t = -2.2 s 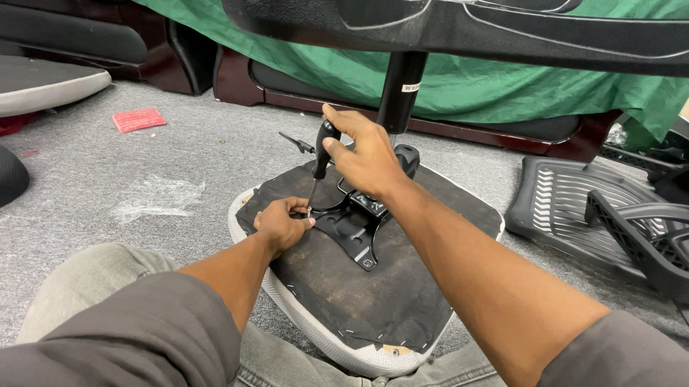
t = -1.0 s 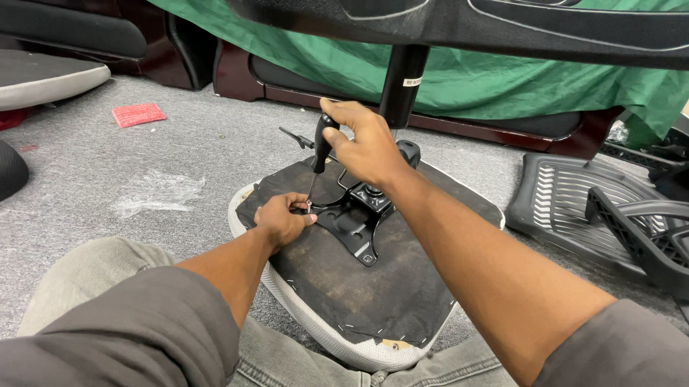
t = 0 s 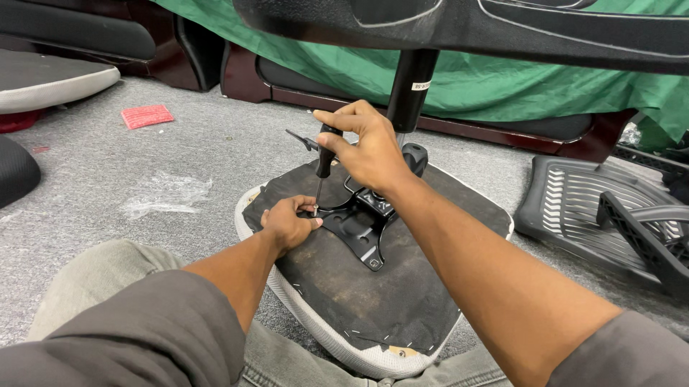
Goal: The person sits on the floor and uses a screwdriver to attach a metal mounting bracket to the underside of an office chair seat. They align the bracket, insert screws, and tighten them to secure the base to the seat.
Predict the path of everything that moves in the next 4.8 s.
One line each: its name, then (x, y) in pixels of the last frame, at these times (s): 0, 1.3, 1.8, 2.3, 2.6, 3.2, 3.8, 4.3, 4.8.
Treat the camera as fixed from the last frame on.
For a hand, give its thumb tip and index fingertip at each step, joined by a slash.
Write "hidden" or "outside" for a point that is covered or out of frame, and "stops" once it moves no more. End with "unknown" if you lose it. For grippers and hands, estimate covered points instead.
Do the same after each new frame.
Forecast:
black-handled screwdriver: (324, 166) (320, 164) (320, 166) (319, 177) (326, 174) (346, 171) (337, 164) (335, 162) (332, 159)
left hand: (321, 224)/(315, 204) (317, 223)/(313, 204) (318, 223)/(315, 205) (319, 224)/(316, 205) (319, 217)/(315, 202) (319, 209)/(317, 208) stops
right hand: (323, 143)/(318, 116) (321, 134)/(311, 102) (316, 143)/(315, 115) (320, 148)/(313, 120) (332, 144)/(331, 123) (353, 134)/(357, 115) (345, 129)/(353, 112) (342, 128)/(350, 110) (338, 127)/(342, 103)

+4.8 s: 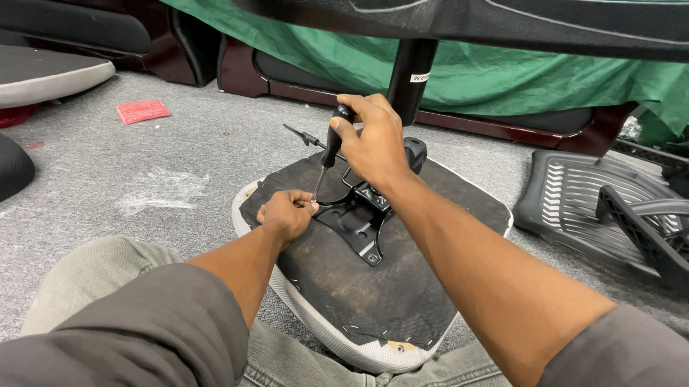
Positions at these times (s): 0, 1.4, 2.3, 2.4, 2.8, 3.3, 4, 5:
black-handled screwdriver: (329, 155) (320, 156) (334, 162) (338, 162) (334, 177) (332, 166) (328, 155) (327, 155)
right hand: (336, 122)/(340, 98) (326, 126)/(318, 90) (330, 113)/(336, 101) (332, 112)/(340, 99) (325, 130)/(334, 122) (325, 149)/(331, 110) (320, 140)/(336, 107) (315, 137)/(337, 103)

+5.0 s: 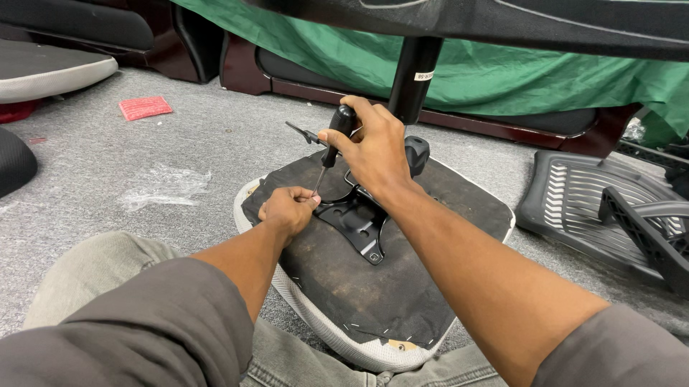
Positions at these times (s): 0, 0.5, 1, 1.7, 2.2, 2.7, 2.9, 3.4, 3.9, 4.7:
right hand: (318, 135)/(341, 101) (314, 139)/(336, 99) (317, 137)/(338, 99) (320, 140)/(336, 109) (320, 132)/(338, 101) (329, 135)/(331, 101) (333, 129)/(322, 85) (316, 130)/(335, 94) (323, 126)/(328, 83) (311, 134)/(310, 92)

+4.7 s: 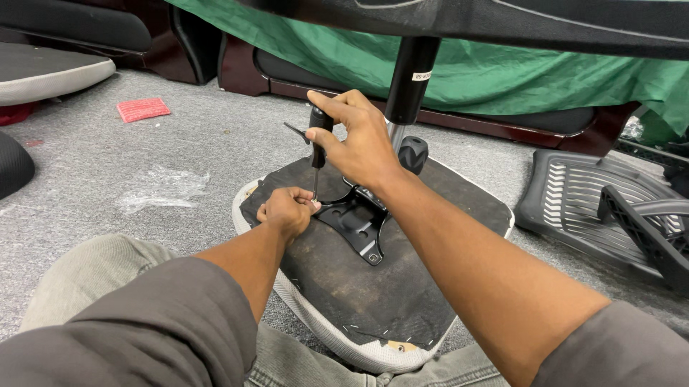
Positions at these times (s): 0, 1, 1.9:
black-handled screwdriver: (319, 154) (355, 174) (389, 265)
left hand: (319, 207)/(313, 203) (323, 201)/(314, 203) (335, 205)/(324, 220)
right hand: (309, 134)/(308, 93) (363, 111)/(372, 94) (329, 213)/(334, 225)

